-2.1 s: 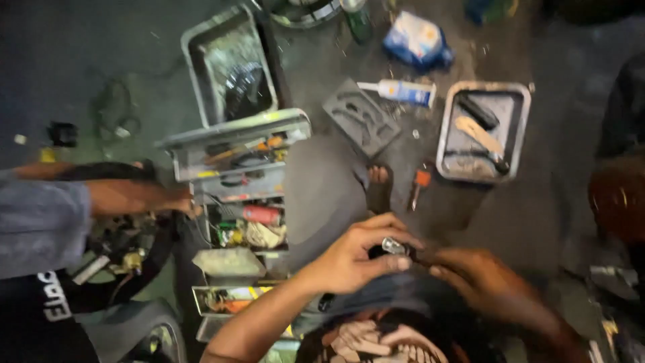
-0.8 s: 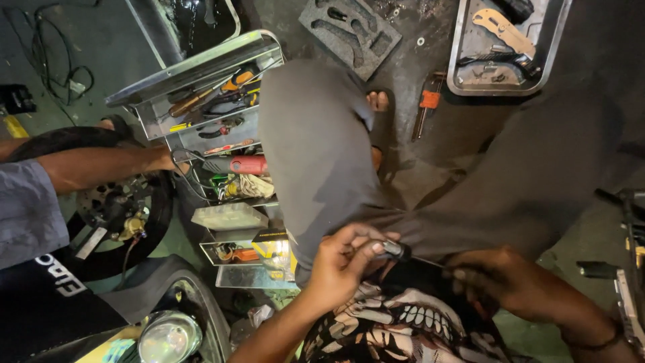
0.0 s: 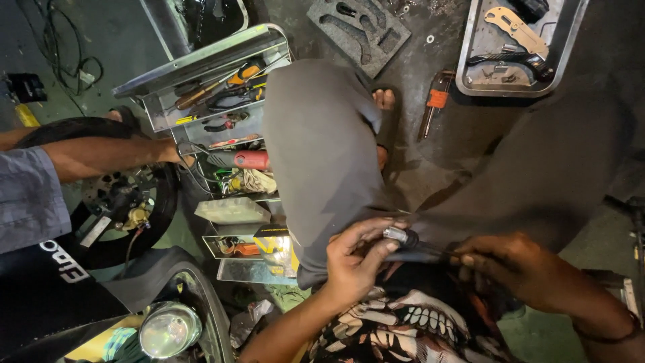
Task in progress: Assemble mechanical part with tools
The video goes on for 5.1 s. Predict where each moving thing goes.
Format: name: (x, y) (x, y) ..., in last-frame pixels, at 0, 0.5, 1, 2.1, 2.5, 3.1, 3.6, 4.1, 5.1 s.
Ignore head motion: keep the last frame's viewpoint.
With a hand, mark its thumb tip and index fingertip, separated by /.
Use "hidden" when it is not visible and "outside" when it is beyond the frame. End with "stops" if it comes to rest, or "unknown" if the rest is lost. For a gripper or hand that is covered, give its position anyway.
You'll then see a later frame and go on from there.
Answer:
silver metal socket: (395, 234) (407, 228) (408, 221) stops
left hand: (396, 245)/(391, 221) (409, 237)/(415, 216) (408, 227)/(416, 220) (406, 224)/(411, 213) stops
right hand: (466, 263)/(450, 261) (471, 274)/(468, 288) (472, 283)/(453, 275) (471, 277)/(472, 266) (485, 278)/(470, 260) (469, 251)/(458, 266) (458, 265)/(450, 254) (453, 260)/(464, 252) (452, 264)/(444, 251)

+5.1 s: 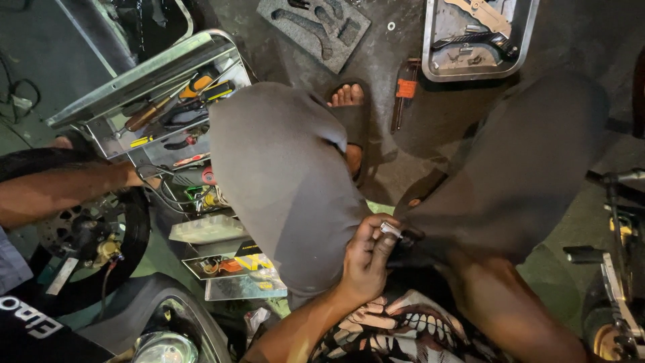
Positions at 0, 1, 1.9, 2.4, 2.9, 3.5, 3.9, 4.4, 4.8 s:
silver metal socket: (390, 229) (389, 228) (386, 223) (382, 224) (381, 221) (393, 218) (398, 214) (315, 113) (231, 13)
left hand: (391, 233)/(396, 223) (390, 232)/(396, 223) (386, 227)/(397, 224) (385, 228)/(395, 224) (380, 224)/(390, 223) (418, 258)/(399, 200) (418, 249)/(411, 199) (4, 248)/outside outside
right hand: (440, 268)/(431, 255) (428, 278)/(446, 257) (434, 272)/(438, 259) (429, 270)/(430, 261) (420, 257)/(424, 256) (435, 266)/(426, 257) (506, 168)/(515, 189) (487, 45)/(488, 48) (472, 48)/(476, 31)

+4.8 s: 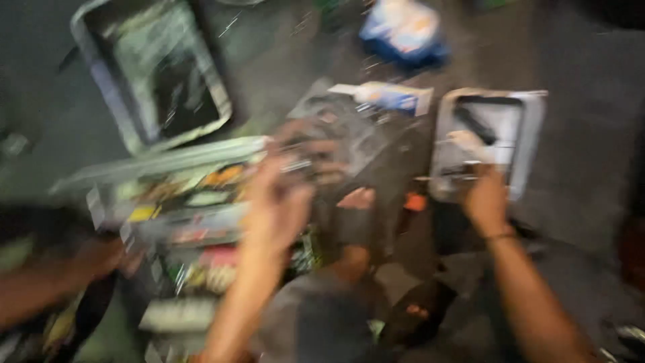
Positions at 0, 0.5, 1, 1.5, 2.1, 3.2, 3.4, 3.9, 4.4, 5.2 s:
silver metal socket: (295, 165) hidden hidden hidden hidden (298, 152) (314, 158) (354, 184) (357, 185) (361, 194)
carbon-pattern brake lever: (459, 175) (295, 205) (243, 260) (241, 262) (275, 216) (326, 189) (338, 194) (380, 236) (393, 227) (390, 238)
black-handled pliers: hidden hidden (213, 102) (180, 190) (287, 211) (309, 207) (359, 197) (376, 173) (385, 184) (397, 186)
left hand: (289, 157)/(307, 128) (282, 189)/(285, 167) (215, 245)/(222, 221) (207, 247)/(206, 234) (227, 195)/(224, 200) (281, 142)/(290, 141) (296, 154)/(298, 138) (359, 194)/(359, 175) (360, 195)/(361, 178) (372, 204)/(373, 186)
right hand: (465, 182)/(468, 169) (345, 149)/(350, 146) (230, 93)/(227, 82) (256, 173)/(257, 149) (330, 224)/(342, 165) (333, 225)/(351, 166) (366, 189)/(378, 176) (374, 206)/(372, 199) (381, 212)/(372, 207) (382, 223)/(377, 216)

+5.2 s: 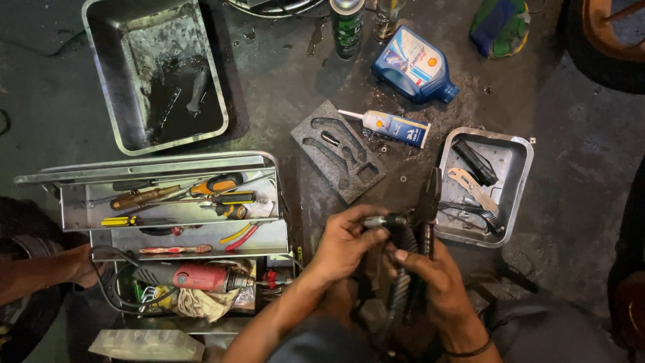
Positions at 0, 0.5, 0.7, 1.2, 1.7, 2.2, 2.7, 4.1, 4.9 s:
silver metal socket: (375, 221) (312, 207) (296, 197) (308, 192) (319, 196) (331, 196) (333, 194) (325, 197) (341, 198)
carbon-pattern brake lever: (403, 272) (325, 246) (326, 233) (333, 234) (337, 238) (349, 237) (350, 234) (340, 238) (352, 240)
black-handled pliers: (428, 217) (384, 236) (357, 180) (351, 156) stops
thin hex key: hidden hidden hidden hidden hidden (461, 219) (456, 216) (468, 221) (426, 227)
left hand: (386, 233)/(388, 214) (321, 212)/(329, 207) (300, 197)/(311, 194) (309, 190)/(320, 192) (326, 197)/(326, 193) (346, 194)/(351, 201) (348, 190)/(349, 198) (336, 197)/(335, 201) (344, 196)/(355, 203)
right hand: (398, 255)/(391, 247) (368, 241)/(377, 230) (352, 202)/(371, 183) (416, 209)/(430, 199) (480, 227)/(483, 227) (479, 230)/(480, 227) (465, 227)/(468, 224) (461, 246)/(468, 249) (481, 220)/(479, 208)

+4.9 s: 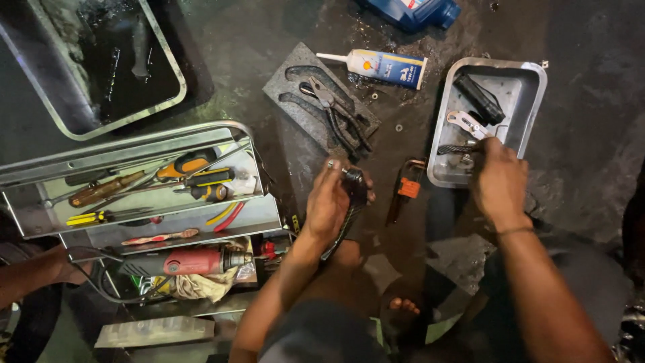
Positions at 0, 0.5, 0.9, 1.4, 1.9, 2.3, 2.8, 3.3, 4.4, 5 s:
silver metal socket: (333, 164) (350, 172) (357, 181) (362, 186) (372, 190) (373, 189) (373, 187) (370, 186) (364, 182) (374, 189)
carbon-pattern brake lever: (350, 210) (360, 220) (364, 214) (372, 214) (378, 217) (379, 216) (380, 212) (377, 212) (369, 219) (378, 221)
thin hex key: (430, 186) (390, 201) (396, 211) (397, 212) (404, 219) (405, 219) (406, 220) (405, 218) (399, 211) (405, 219)
long silver bolt: hidden (375, 188) (380, 197) (381, 198) (389, 204) (390, 204) (390, 202) (388, 199) (385, 198) (395, 210)
left hand: (335, 163)/(349, 168) (360, 172)/(367, 178) (367, 182)/(373, 185) (369, 185)/(381, 191) (378, 191)/(386, 196) (379, 188)/(387, 194) (380, 187)/(387, 192) (379, 186)/(388, 191) (377, 180)/(387, 190) (392, 198)/(384, 195)
right hand: (488, 167)/(486, 154) (398, 207)/(392, 203) (409, 214)/(402, 229) (399, 229)/(396, 219) (407, 239)/(416, 235) (404, 241)/(418, 233) (409, 239)/(415, 239) (405, 243)/(416, 232) (410, 228)/(401, 231) (405, 236)/(407, 223)

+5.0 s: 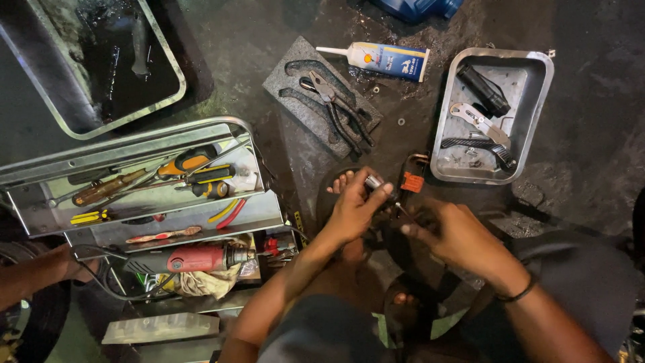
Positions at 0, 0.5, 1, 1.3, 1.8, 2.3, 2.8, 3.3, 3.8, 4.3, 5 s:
silver metal socket: (373, 183) (373, 183) (372, 182) (372, 182) (372, 181) (366, 179) (366, 176) (364, 161) (421, 108) (391, 142) (365, 161)
carbon-pattern brake lever: (378, 215) (380, 213) (379, 212) (380, 213) (379, 214) (375, 214) (367, 216) (376, 204) (472, 144) (475, 134) (475, 134)
long silver bolt: (395, 203) (396, 204) (396, 201) (397, 199) (397, 199) (392, 195) (391, 192) (400, 197) (461, 152) (451, 144) (390, 172)
left hand: (391, 191)/(383, 188) (390, 193)/(384, 189) (394, 192)/(389, 188) (389, 192)/(382, 188) (387, 189)/(382, 188) (383, 182)/(379, 182) (378, 178)/(380, 180) (369, 156)/(375, 151) (436, 109)/(447, 117) (390, 129)/(403, 129) (356, 132)/(395, 135)
right hand: (404, 228)/(407, 216) (407, 224)/(418, 220) (408, 222)/(419, 214) (409, 223)/(423, 223) (414, 225)/(425, 216) (410, 221)/(419, 213) (397, 200)/(401, 197) (410, 202)/(406, 201) (465, 165)/(459, 168) (455, 150)/(460, 151) (404, 184)/(404, 180)

